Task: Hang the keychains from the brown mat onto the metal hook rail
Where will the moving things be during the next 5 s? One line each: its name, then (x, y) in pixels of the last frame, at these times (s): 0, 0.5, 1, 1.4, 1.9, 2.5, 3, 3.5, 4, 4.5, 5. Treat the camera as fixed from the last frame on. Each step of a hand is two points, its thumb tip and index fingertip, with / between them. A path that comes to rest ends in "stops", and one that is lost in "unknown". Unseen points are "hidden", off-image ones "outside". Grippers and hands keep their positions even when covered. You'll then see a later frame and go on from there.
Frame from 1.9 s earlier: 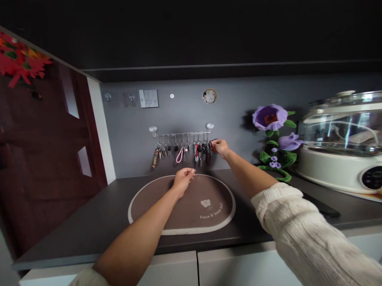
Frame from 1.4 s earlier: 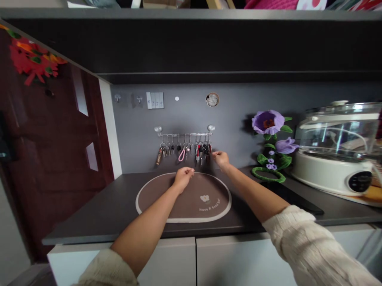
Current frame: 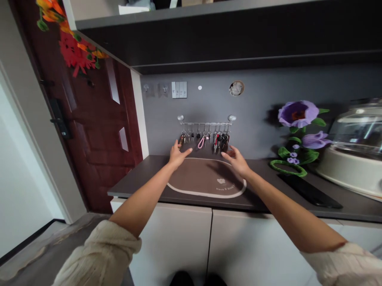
keychain with brown wooden tag: (182, 139) (189, 143) (195, 143) (194, 136) (190, 133) (185, 167) (185, 167) (179, 165) stops
keychain with pink loop strap: (202, 141) (202, 141) (202, 141) (202, 141) (202, 141) (202, 141) (205, 141) (208, 130) (198, 171) stops
small silver key bunch: (208, 138) (208, 138) (208, 138) (208, 138) (208, 138) (208, 138) (209, 138) (210, 129) (206, 147) (202, 168) (202, 168)
bunch of red and black keychains: (221, 142) (220, 141) (221, 139) (225, 137) (228, 131) (214, 167) stops
left hand: (190, 151)/(178, 140) (194, 136)/(188, 136) (201, 136)/(192, 136) (197, 131)/(194, 130) (194, 128)/(193, 126) (189, 159)/(185, 164) (189, 165)/(183, 164) (186, 162)/(184, 164) (180, 149)/(177, 156) (168, 144)/(169, 157) (174, 141)/(172, 154)
right hand: (223, 154)/(229, 145) (217, 137)/(226, 136) (215, 138)/(226, 136) (221, 131)/(232, 130) (222, 128)/(226, 128) (211, 158)/(218, 157) (205, 139)/(207, 141) (206, 127)/(206, 130) (193, 152)/(202, 158) (215, 141)/(212, 155) (209, 141)/(207, 154)

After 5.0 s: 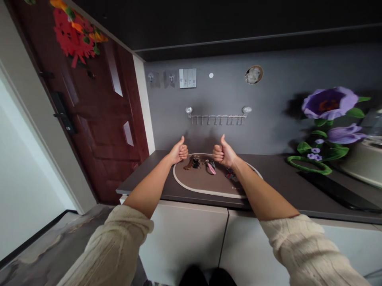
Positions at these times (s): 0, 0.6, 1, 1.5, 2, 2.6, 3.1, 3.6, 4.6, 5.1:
keychain with brown wooden tag: (189, 164) (189, 164) (189, 164) (187, 158) (188, 157) (190, 155) (192, 144) (189, 132) stops
left hand: (184, 136)/(181, 149) (194, 152)/(195, 152) (194, 155)/(194, 157) (189, 147)/(191, 149) (190, 145)/(192, 147) (193, 143)/(194, 144) (189, 140)/(191, 141) (182, 141)/(185, 142) (183, 142)/(186, 143) (191, 153)/(193, 153)
right hand: (223, 135)/(221, 150) (199, 155)/(198, 155) (199, 157)/(197, 157) (197, 154)/(196, 154) (195, 149)/(195, 148) (196, 146)/(196, 147) (198, 137)/(199, 138) (196, 126)/(195, 126) (195, 128)/(195, 128) (198, 144)/(198, 142)

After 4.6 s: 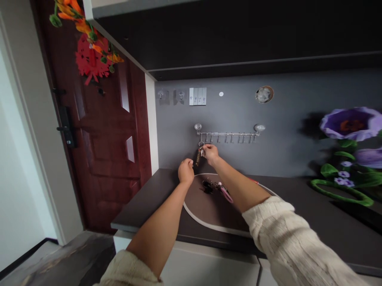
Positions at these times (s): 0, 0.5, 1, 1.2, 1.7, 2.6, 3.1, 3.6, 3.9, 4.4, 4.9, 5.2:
small black-headed key: (207, 184) (207, 184) (207, 184) (207, 184) (204, 181) (206, 176) (209, 171) (208, 149) (207, 145) (207, 146) stops
left hand: (191, 161)/(194, 162) (200, 174)/(201, 174) (202, 183)/(202, 184) (201, 181)/(201, 182) (201, 174)/(202, 176) (204, 170)/(205, 170) (204, 168)/(204, 168) (203, 172)/(204, 173) (202, 171)/(203, 173) stops
right hand: (203, 146)/(203, 146) (208, 164)/(208, 161) (209, 179)/(205, 177) (208, 180)/(203, 179) (207, 180)/(204, 180) (207, 173)/(206, 173) (211, 168)/(210, 169) (210, 145)/(210, 146) (209, 143)/(209, 142) (209, 144)/(209, 144) (210, 146)/(209, 146) (210, 148)/(210, 148)

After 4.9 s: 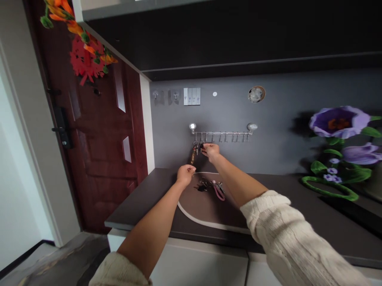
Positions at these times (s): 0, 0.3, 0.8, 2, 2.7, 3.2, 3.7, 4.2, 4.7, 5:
ring of silver keys: (204, 184) (204, 184) (204, 184) (202, 182) (200, 176) (202, 177) (203, 175) (206, 172) (207, 150) (205, 146)
left hand: (195, 169)/(196, 170) (194, 168)/(196, 169) (196, 173)/(197, 172) (199, 175)/(201, 177) (201, 169)/(200, 169) (202, 168)/(201, 168) (203, 169)/(202, 168) (201, 168)/(201, 170) (201, 171)/(201, 174) (201, 170)/(201, 174)
right hand: (204, 145)/(203, 145) (205, 147)/(204, 147) (205, 163)/(204, 163) (206, 181)/(204, 179) (203, 174)/(202, 173) (203, 171)/(203, 171) (205, 170)/(205, 170) (209, 166)/(210, 167) (211, 145)/(210, 146) (209, 142)/(209, 141)

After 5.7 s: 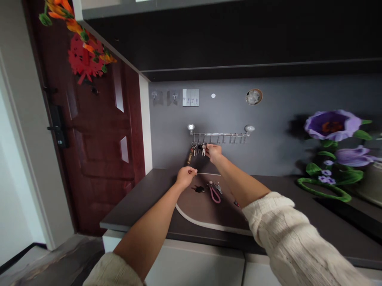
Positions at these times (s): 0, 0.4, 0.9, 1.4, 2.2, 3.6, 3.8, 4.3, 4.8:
ring with black keys: (199, 189) (199, 189) (199, 189) (199, 189) (198, 185) (203, 180) (205, 177) (212, 160) (213, 146)
left hand: (197, 170)/(197, 174) (197, 171)/(197, 173) (197, 180)/(196, 178) (201, 192)/(203, 189) (201, 184)/(200, 183) (202, 176)/(201, 175) (202, 174)/(201, 174) (201, 175)/(201, 176) (203, 175)/(203, 177)
right hand: (206, 145)/(207, 145) (208, 148)/(207, 147) (205, 168)/(204, 167) (206, 184)/(205, 181) (206, 183)/(204, 182) (205, 174)/(204, 176) (207, 171)/(207, 173) (214, 154)/(212, 157) (213, 142)/(210, 143)

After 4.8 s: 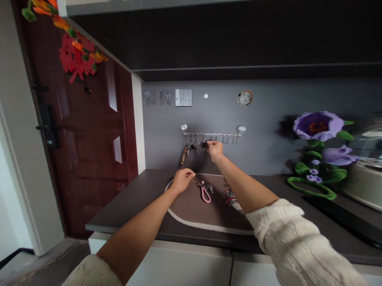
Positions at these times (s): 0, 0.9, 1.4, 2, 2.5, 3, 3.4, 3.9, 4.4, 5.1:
keychain with pink loop strap: (205, 193) (205, 193) (205, 193) (205, 193) (205, 189) (205, 184) (206, 184) (212, 178) (219, 159) (212, 153)
left hand: (195, 174)/(195, 176) (195, 176)/(195, 176) (196, 181)/(197, 179) (197, 183)/(198, 182) (196, 177)/(196, 174) (199, 171)/(197, 169) (199, 170)/(198, 167) (196, 157)/(199, 159) (203, 166)/(204, 171) (202, 166)/(202, 172)
right hand: (206, 141)/(203, 142) (207, 147)/(205, 148) (208, 166)/(206, 167) (206, 180)/(203, 178) (204, 179)/(202, 179) (202, 174)/(200, 175) (200, 174)/(199, 174) (208, 168)/(207, 169) (217, 149)/(217, 151) (212, 145)/(212, 145)

